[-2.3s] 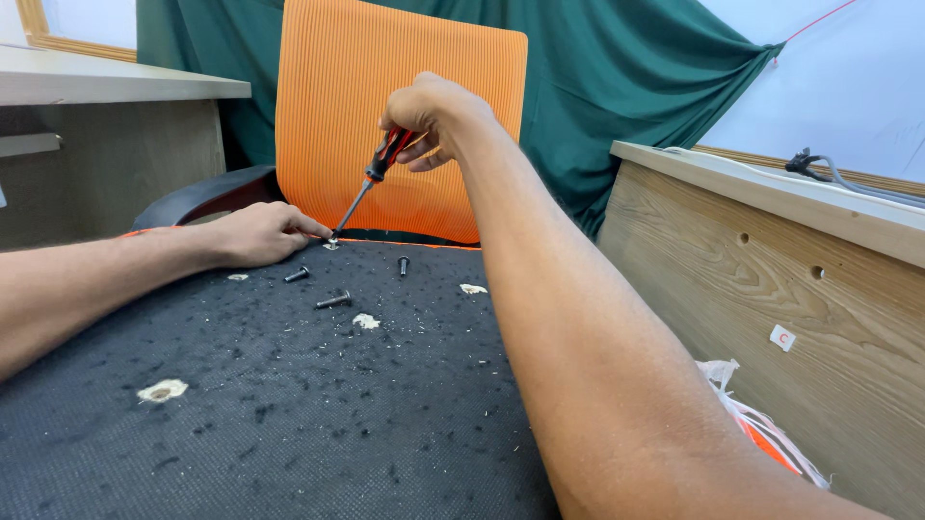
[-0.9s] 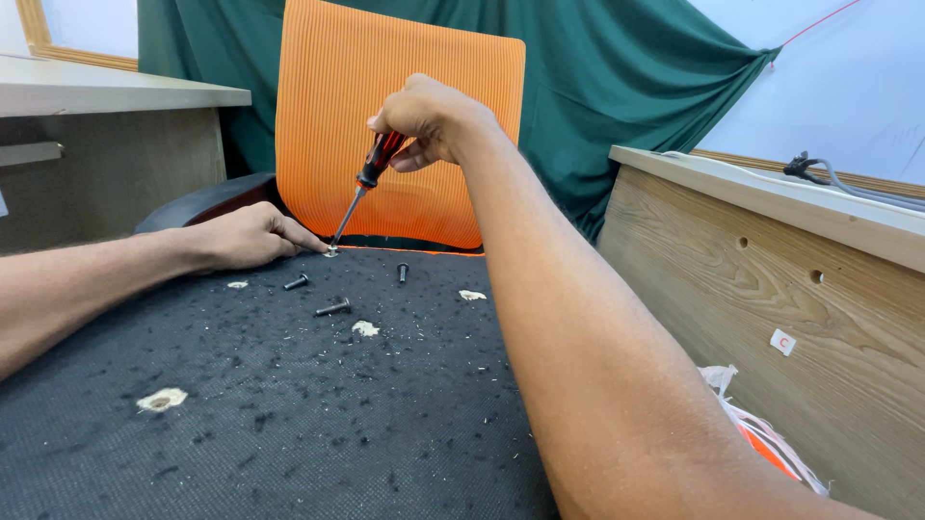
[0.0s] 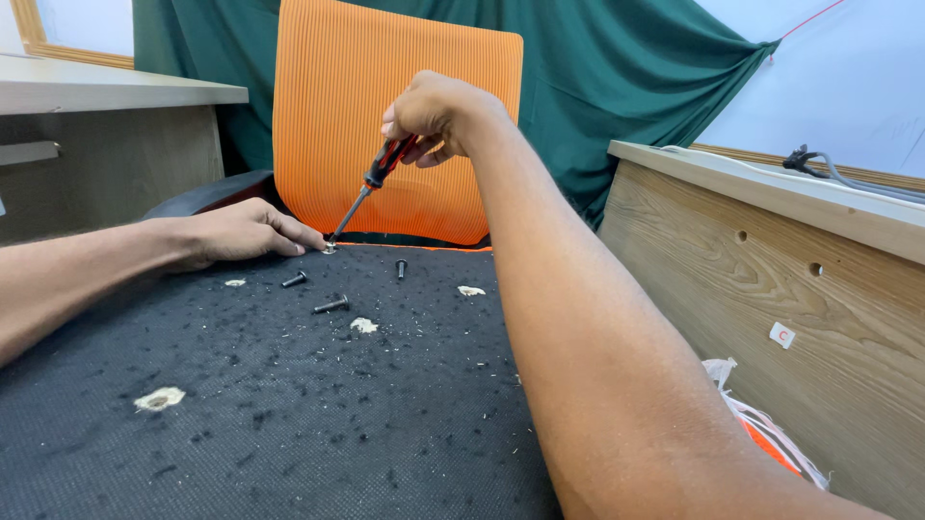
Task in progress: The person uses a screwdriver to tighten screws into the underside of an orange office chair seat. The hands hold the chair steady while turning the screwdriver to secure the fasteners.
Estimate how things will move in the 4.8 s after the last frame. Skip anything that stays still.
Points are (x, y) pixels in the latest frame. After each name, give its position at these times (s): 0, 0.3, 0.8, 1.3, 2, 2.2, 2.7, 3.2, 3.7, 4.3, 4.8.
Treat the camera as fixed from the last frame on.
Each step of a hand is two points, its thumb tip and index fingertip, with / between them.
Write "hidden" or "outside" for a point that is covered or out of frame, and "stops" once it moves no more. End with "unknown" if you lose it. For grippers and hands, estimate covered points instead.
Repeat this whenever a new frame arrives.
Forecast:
left hand: (303, 250)/(325, 249) (307, 249)/(327, 247) (306, 250)/(326, 248) (308, 251)/(325, 250) (307, 252)/(324, 251) (308, 251)/(323, 250) (302, 246)/(319, 245) (295, 244)/(307, 242) stops
right hand: (383, 123)/(387, 133) (387, 121)/(400, 136) (387, 116)/(406, 136) (380, 114)/(400, 139) (371, 120)/(387, 137) (376, 108)/(414, 141) (373, 116)/(389, 132) (380, 110)/(411, 146) (387, 128)/(421, 152) (369, 111)/(390, 136) (372, 119)/(378, 140)

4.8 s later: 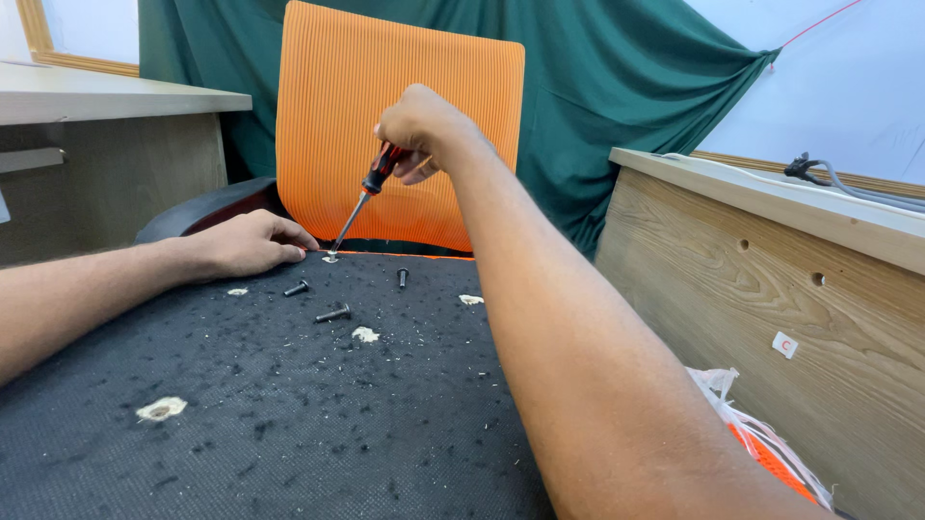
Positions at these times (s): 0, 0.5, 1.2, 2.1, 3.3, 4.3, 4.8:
right hand: (377, 123)/(382, 145) (387, 139)/(377, 125) (381, 126)/(406, 149) (369, 118)/(394, 131) (365, 112)/(388, 127) (385, 127)/(394, 139) (394, 121)/(401, 135)

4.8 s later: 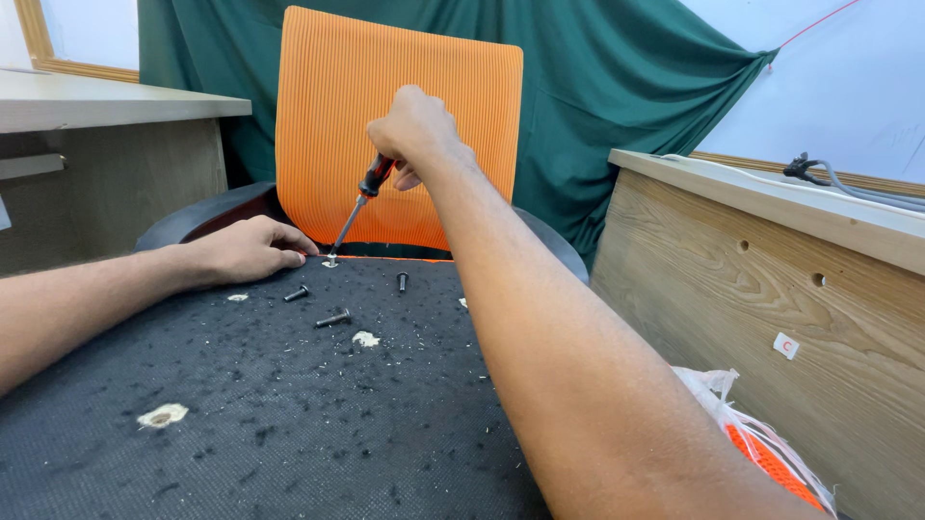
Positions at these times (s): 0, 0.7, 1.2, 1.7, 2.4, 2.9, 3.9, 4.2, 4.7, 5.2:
right hand: (390, 127)/(397, 140) (371, 136)/(375, 143) (369, 137)/(371, 148) (355, 126)/(363, 136) (383, 133)/(398, 143) (367, 130)/(364, 132) (391, 142)/(420, 167) (391, 146)/(400, 137) (393, 124)/(402, 136) (348, 96)/(379, 130)

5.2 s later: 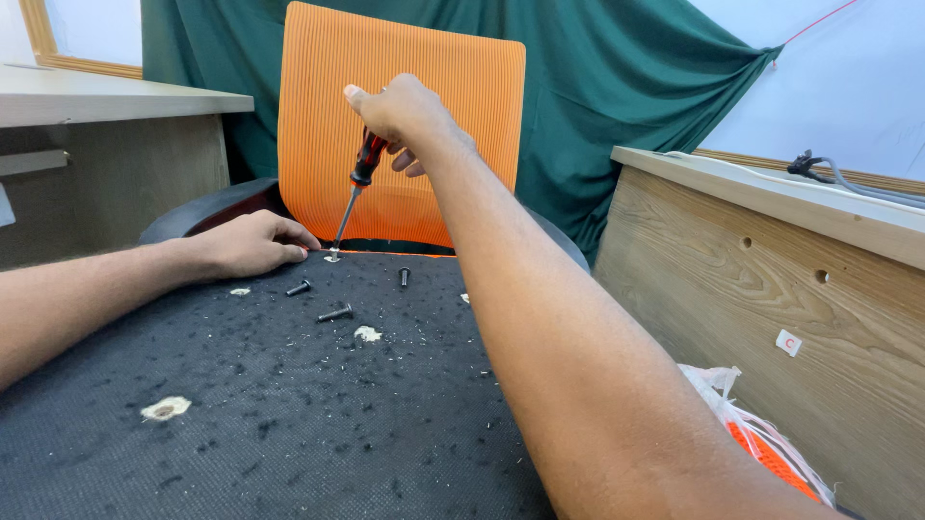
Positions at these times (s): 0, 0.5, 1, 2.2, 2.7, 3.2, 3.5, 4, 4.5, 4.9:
right hand: (352, 90)/(383, 125) (364, 112)/(393, 135) (372, 116)/(393, 137) (353, 115)/(360, 122) (350, 113)/(350, 117) (364, 114)/(372, 133) (366, 109)/(394, 137) (359, 105)/(386, 135) (360, 107)/(383, 133) (353, 112)/(386, 137)

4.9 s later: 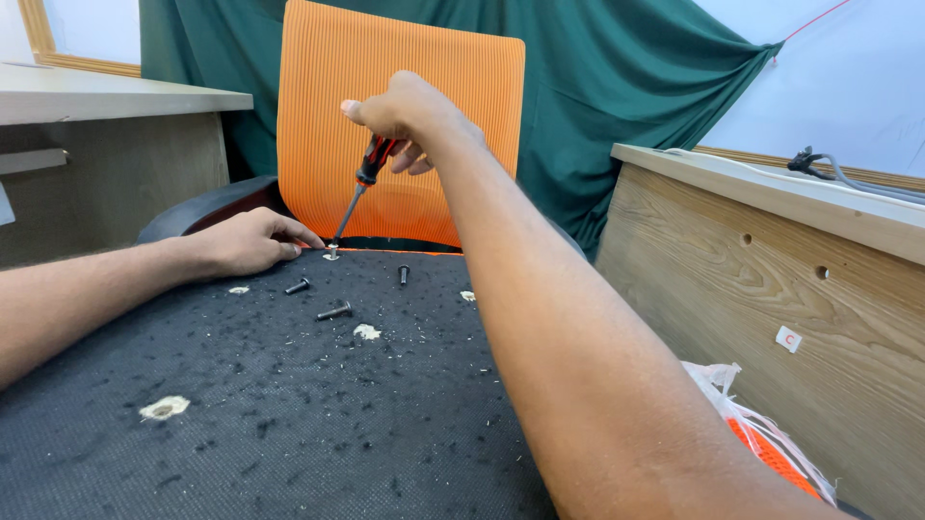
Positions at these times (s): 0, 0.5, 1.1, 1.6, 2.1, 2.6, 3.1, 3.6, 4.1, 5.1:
right hand: (354, 107)/(388, 133) (363, 110)/(396, 131) (374, 117)/(394, 138) (385, 120)/(386, 131) (369, 100)/(391, 120) (360, 107)/(386, 108) (374, 107)/(403, 114) (366, 118)/(374, 128) (367, 121)/(366, 128) (360, 101)/(361, 115)

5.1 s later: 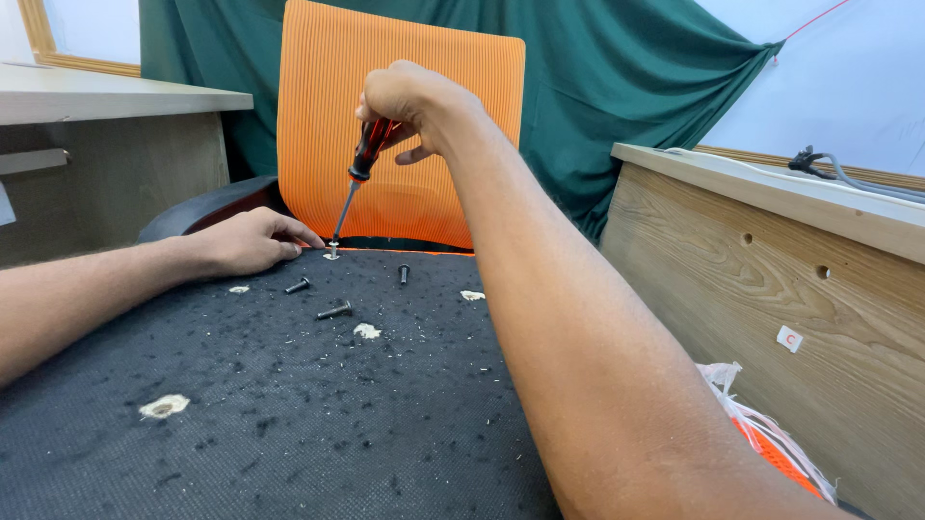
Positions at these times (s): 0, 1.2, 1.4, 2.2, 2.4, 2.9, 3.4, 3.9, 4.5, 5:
right hand: (360, 100)/(361, 114) (371, 95)/(397, 130) (365, 104)/(375, 125) (356, 106)/(386, 130) (348, 108)/(352, 116) (371, 114)/(372, 106) (357, 112)/(361, 96) (381, 115)/(385, 123) (379, 104)/(386, 111) (375, 110)/(379, 115)

